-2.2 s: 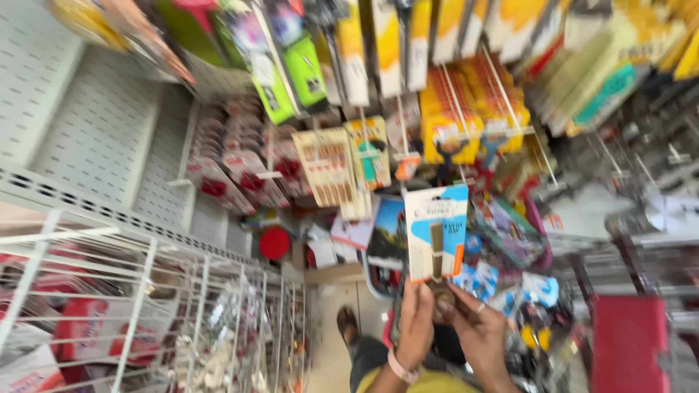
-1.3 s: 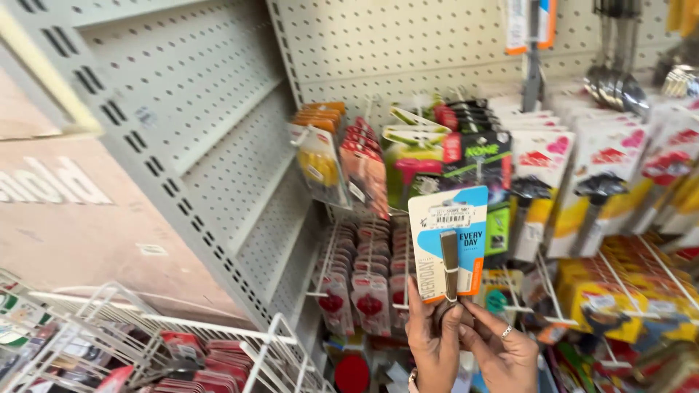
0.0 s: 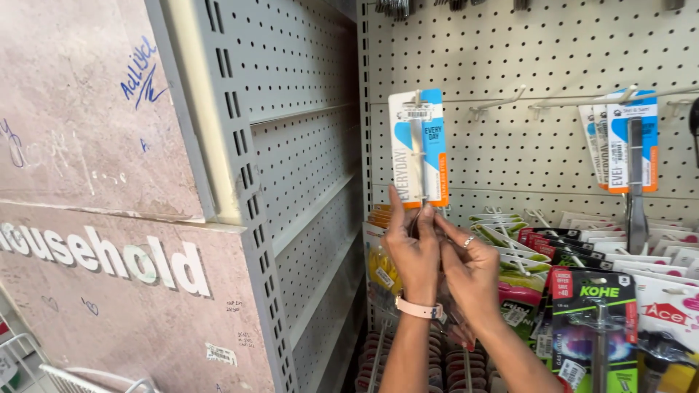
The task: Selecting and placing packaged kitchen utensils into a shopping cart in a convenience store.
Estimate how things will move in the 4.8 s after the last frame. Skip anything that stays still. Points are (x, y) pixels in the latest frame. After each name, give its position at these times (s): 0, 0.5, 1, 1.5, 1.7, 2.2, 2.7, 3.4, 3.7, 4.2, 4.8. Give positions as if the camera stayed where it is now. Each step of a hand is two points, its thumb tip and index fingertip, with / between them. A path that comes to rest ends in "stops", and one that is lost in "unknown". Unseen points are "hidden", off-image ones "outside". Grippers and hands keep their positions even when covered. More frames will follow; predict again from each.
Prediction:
left hand: (429, 208)/(392, 183) (425, 193)/(396, 172) (425, 190)/(402, 173) (427, 209)/(417, 188) (437, 235)/(425, 211) outside outside outside outside outside outside
right hand: (442, 243)/(438, 218) (435, 226)/(430, 200) (430, 231)/(431, 203) (438, 224)/(441, 200) (456, 247)/(458, 220) outside outside outside outside outside outside

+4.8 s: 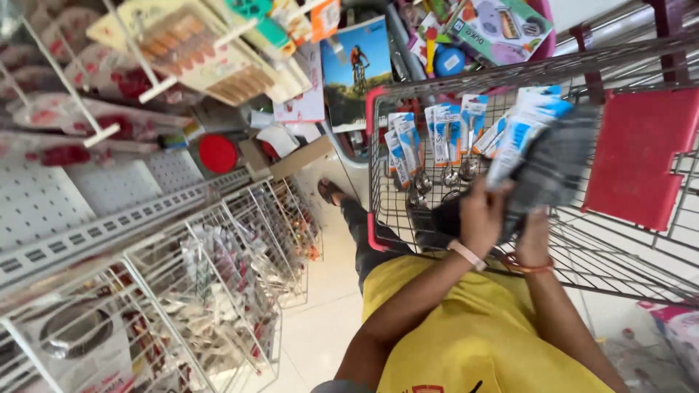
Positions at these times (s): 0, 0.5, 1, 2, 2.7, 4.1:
Shri&Sam spoon pack: (516, 151) (512, 174) (491, 177) hidden (458, 200) (418, 172)
dark grey plaid cloth: (546, 166) (547, 183) (544, 184) (478, 187) (522, 155) (468, 188)
left hand: (503, 186)/(501, 181) (496, 204)/(497, 201) (469, 214)/(472, 192) (453, 231)/(456, 218) (437, 238)/(414, 196) (397, 211)/(405, 208)
right hand: (532, 210)/(520, 194) (544, 191)/(544, 183) (536, 187)/(529, 167) (464, 235)/(459, 205) (535, 146)/(536, 146) (465, 200)/(462, 188)

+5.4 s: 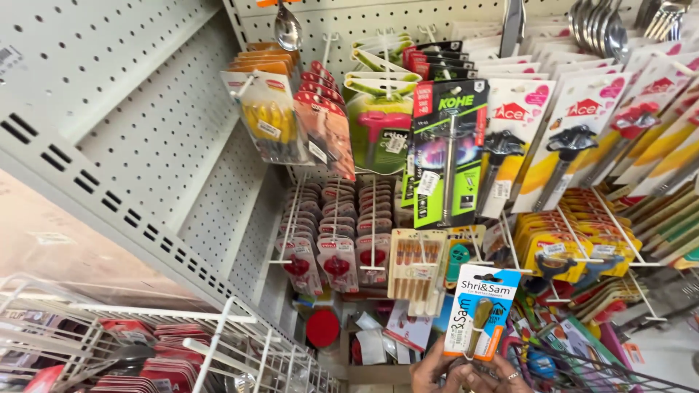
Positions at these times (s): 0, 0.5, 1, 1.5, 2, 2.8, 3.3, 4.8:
Shri&Sam spoon pack: (479, 319) (432, 293) (419, 243) (363, 49) outside outside stops
left hand: (467, 362)/(453, 327) (427, 333)/(412, 306) (407, 291)/(386, 257) (363, 139)/(332, 105) (349, 54)/(313, 18) (348, 44)/(319, 14) (347, 39)/(323, 14) (355, 72)/(349, 45)
right hand: (472, 373)/(479, 346) (436, 346)/(446, 317) (426, 298)/(439, 269) (380, 145)/(397, 110) (370, 64)/(393, 13) (370, 56)/(390, 13) (369, 53)/(386, 9) (373, 36)/(389, 1)

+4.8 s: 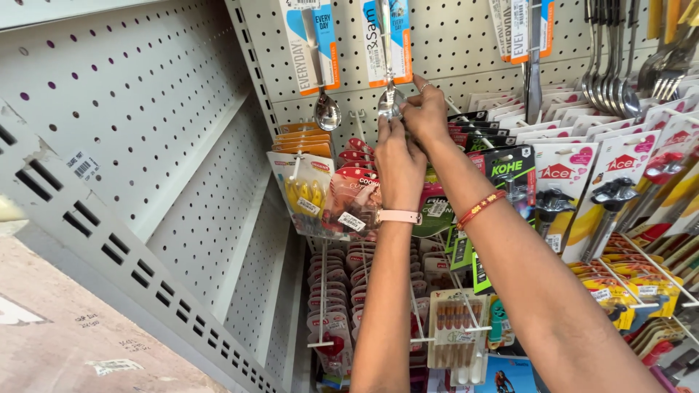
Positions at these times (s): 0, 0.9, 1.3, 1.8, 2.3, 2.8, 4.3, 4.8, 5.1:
Shri&Sam spoon pack: (388, 49) (398, 77) stops
left hand: (405, 141)/(397, 117) (535, 308)/(531, 284) outside outside outside outside outside outside outside
right hand: (404, 104)/(417, 73) (547, 327)/(541, 305) outside outside outside outside outside outside outside

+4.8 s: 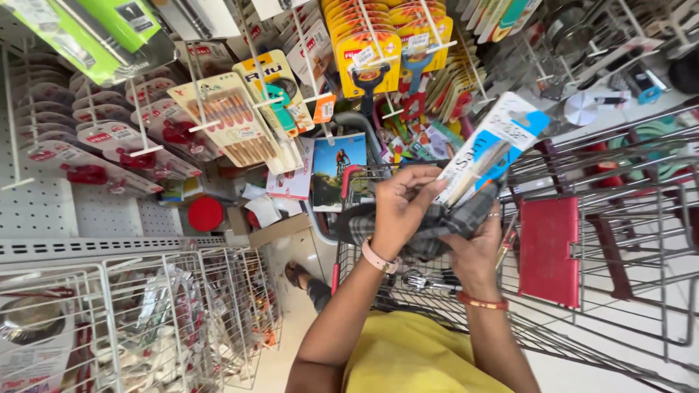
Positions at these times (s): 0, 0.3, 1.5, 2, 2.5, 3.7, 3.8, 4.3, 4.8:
Shri&Sam spoon pack with pen mark: (484, 158) (526, 171) (449, 143) (435, 140) (413, 154) (70, 58) (31, 39) outside hidden
dark grey plaid cloth: (431, 224) (450, 210) (469, 205) (356, 235) stops
left hand: (438, 184)/(437, 171) (452, 225)/(428, 197) (401, 207)/(404, 192) (406, 211)/(409, 197) (385, 226)/(388, 214) (121, 152)/(122, 128) (87, 141)/(90, 114) outside outside
right hand: (434, 234)/(472, 188) (462, 220)/(491, 193) (489, 208)/(508, 189) (431, 250)/(430, 207) (407, 238)/(405, 210) (167, 154)/(154, 125) (143, 143)/(128, 113) outside outside

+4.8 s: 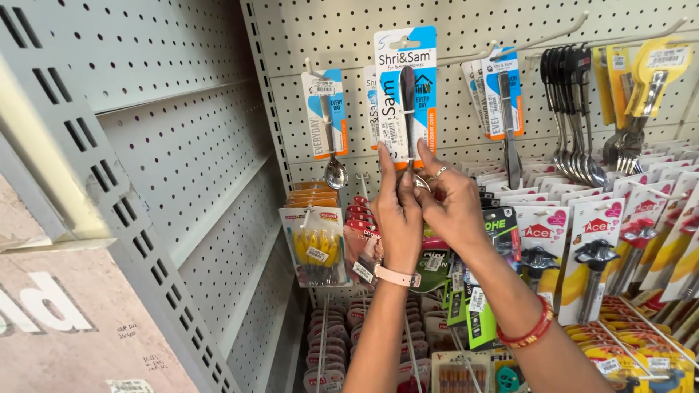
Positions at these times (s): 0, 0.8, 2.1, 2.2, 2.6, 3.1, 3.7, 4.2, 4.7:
Shri&Sam spoon pack with pen mark: (407, 109) (395, 117) (385, 128) (385, 128) hidden hidden hidden hidden hidden
left hand: (405, 178)/(378, 144) (401, 168)/(377, 142) (420, 224)/(414, 181) (431, 246)/(427, 198) outside/(531, 344) outside outside outside outside
right hand: (421, 189)/(421, 142) (413, 175)/(412, 140) (431, 218)/(419, 192) (446, 235)/(430, 207) (549, 390)/(535, 358) outside outside outside outside

